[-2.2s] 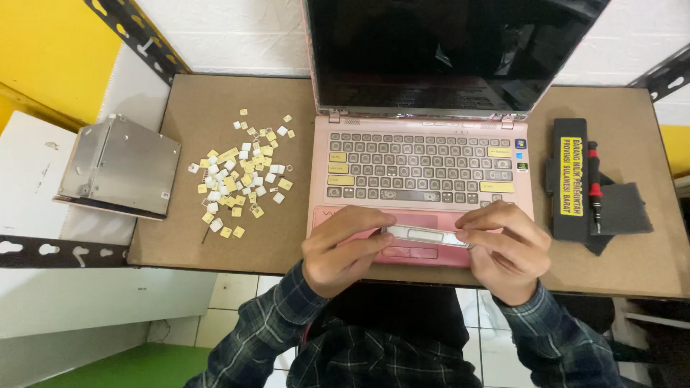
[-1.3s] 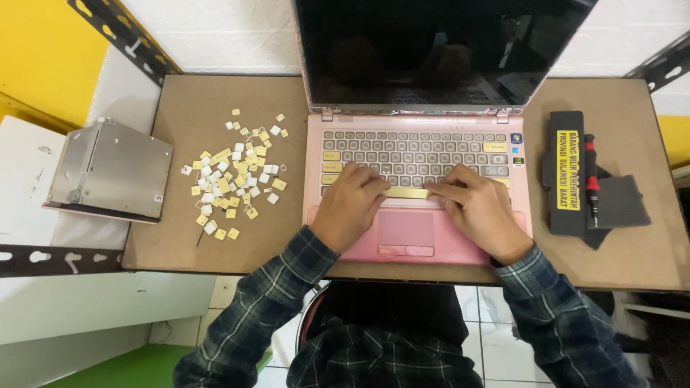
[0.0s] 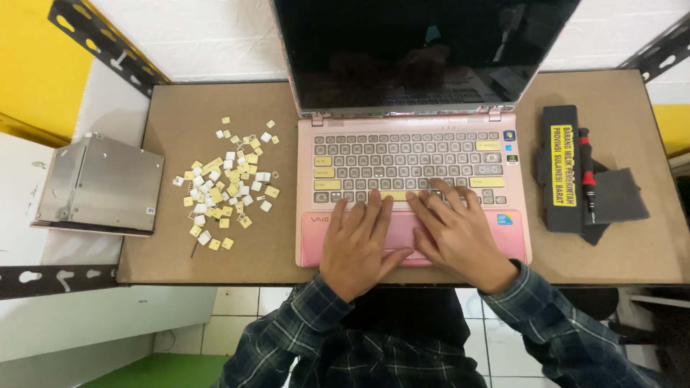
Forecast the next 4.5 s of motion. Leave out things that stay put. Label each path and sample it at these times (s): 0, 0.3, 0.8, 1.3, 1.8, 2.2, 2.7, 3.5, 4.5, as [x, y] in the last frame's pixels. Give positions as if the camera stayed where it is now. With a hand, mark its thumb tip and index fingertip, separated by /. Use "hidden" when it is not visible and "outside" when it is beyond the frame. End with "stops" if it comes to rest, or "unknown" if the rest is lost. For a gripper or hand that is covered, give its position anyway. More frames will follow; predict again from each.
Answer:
left hand: [413, 250]/[388, 200] [413, 249]/[388, 200] [411, 247]/[386, 198] [405, 247]/[384, 199] [406, 246]/[384, 198] [406, 245]/[382, 199] [405, 245]/[383, 195] [406, 246]/[383, 199] [386, 203]/[382, 185]
right hand: [413, 227]/[408, 199] [416, 228]/[408, 195] [411, 233]/[407, 195] [415, 230]/[407, 196] [412, 230]/[408, 197] [418, 225]/[408, 196] [420, 229]/[409, 195] [421, 226]/[407, 195] [426, 219]/[420, 192]

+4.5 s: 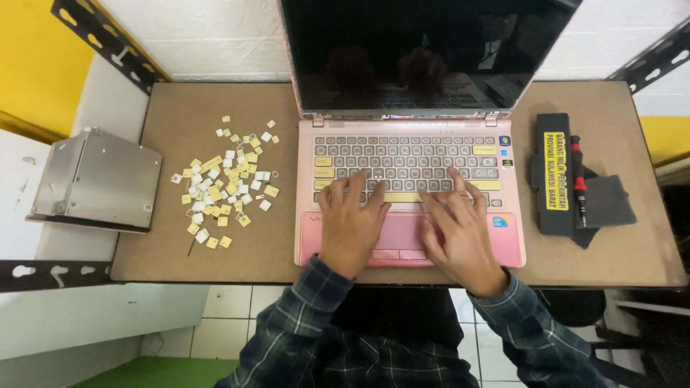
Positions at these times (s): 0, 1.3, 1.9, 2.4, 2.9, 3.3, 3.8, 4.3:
long yellow spacebar keycap: [401, 197] [418, 218] [398, 195] stops
left hand: [385, 204]/[381, 186] [421, 229]/[417, 217] [387, 199]/[381, 190] [382, 198]/[378, 192] [379, 199]/[383, 197] [400, 230]/[383, 200] [410, 248]/[381, 199] [419, 236]/[404, 196]
right hand: [424, 219]/[418, 193] [430, 212]/[425, 216] [422, 196]/[416, 192] [427, 208]/[418, 200] [416, 226]/[413, 200] [412, 229]/[413, 198] [408, 233]/[411, 200] [421, 235]/[416, 198]

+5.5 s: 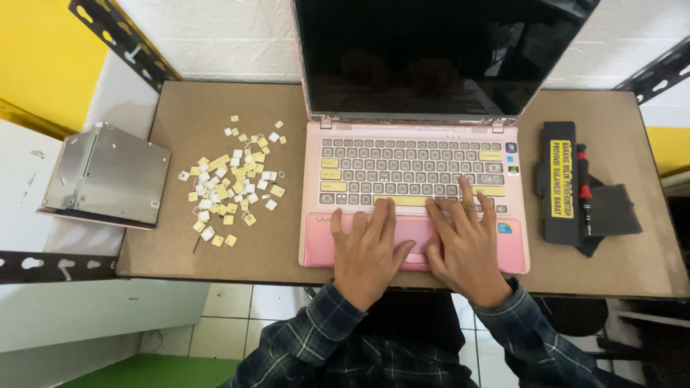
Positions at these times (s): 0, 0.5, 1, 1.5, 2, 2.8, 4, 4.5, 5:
left hand: [415, 242]/[390, 203] [427, 240]/[417, 204] [427, 232]/[425, 205] [420, 250]/[390, 205] [416, 243]/[385, 202] [414, 244]/[385, 200] [435, 239]/[408, 203] [427, 232]/[406, 198] [415, 240]/[388, 201]
right hand: [436, 239]/[427, 202] [434, 238]/[429, 203] [436, 234]/[429, 204] [432, 237]/[420, 201] [421, 231]/[420, 201] [421, 231]/[413, 204] [426, 234]/[422, 204] [425, 233]/[421, 201] [425, 227]/[421, 202]

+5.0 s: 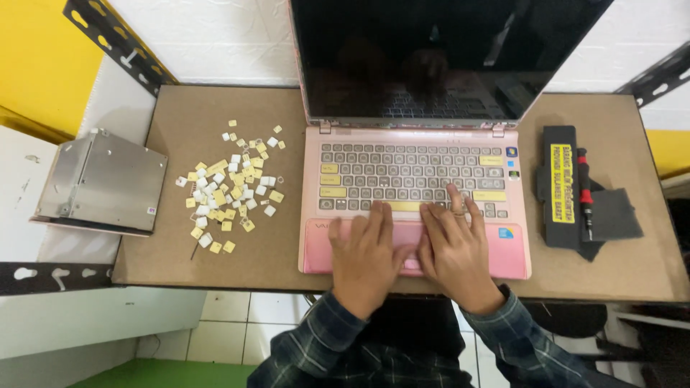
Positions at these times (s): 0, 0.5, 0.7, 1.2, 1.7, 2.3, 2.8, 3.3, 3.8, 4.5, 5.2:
left hand: [415, 246]/[387, 206] [395, 236]/[380, 205] [397, 237]/[384, 207] [397, 239]/[386, 211] [385, 237]/[384, 210] [387, 239]/[374, 206] [388, 240]/[373, 203] [396, 245]/[382, 205] [402, 251]/[386, 206] [449, 261]/[415, 209] [449, 263]/[415, 208]
right hand: [425, 233]/[421, 207] [429, 232]/[430, 206] [429, 233]/[429, 205] [443, 233]/[447, 196] [388, 241]/[385, 210] [442, 234]/[438, 205] [437, 234]/[433, 205] [435, 235]/[427, 210] [432, 234]/[425, 209] [471, 229]/[472, 200] [470, 228]/[470, 202]

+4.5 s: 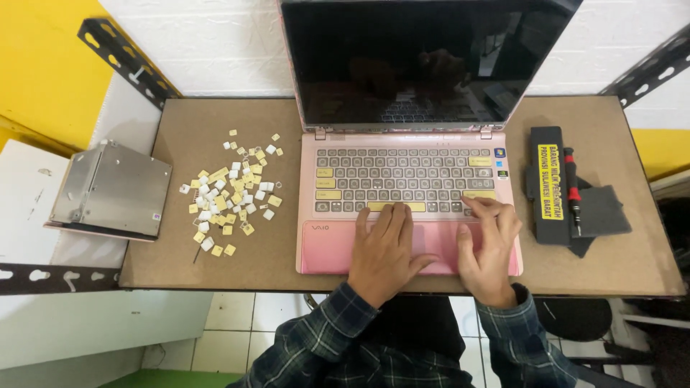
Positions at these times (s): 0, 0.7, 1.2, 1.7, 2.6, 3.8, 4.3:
left hand: [440, 257]/[407, 209] [439, 259]/[406, 208] [360, 223]/[329, 194] [355, 215]/[323, 183] [355, 203]/[327, 173] [354, 221]/[329, 195] [222, 192]/[218, 178]
right hand: [461, 227]/[461, 199] [459, 226]/[458, 201] [458, 227]/[457, 202] [455, 227]/[455, 203] [474, 237]/[455, 219] [504, 291]/[505, 293] [476, 234]/[457, 226]

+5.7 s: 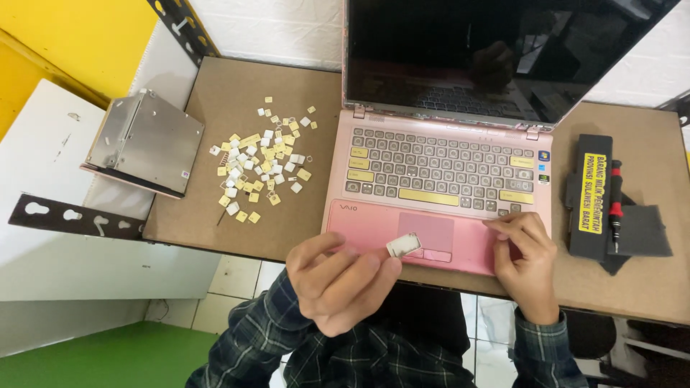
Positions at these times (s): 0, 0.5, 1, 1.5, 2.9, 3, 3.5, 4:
small yellow rectangular keycap: [403, 246] [409, 222] [450, 237] [462, 248] [533, 173] stops
left hand: [388, 253]/[395, 271] [398, 227]/[397, 209] [439, 247]/[437, 227] [453, 252]/[458, 242] [511, 179]/[522, 174] stops
right hand: [504, 234]/[486, 226] [502, 236]/[486, 225] [491, 253]/[478, 224] [458, 251]/[471, 225] [542, 199]/[544, 177] [543, 199]/[545, 176] [543, 200]/[542, 175] [535, 203]/[538, 178]

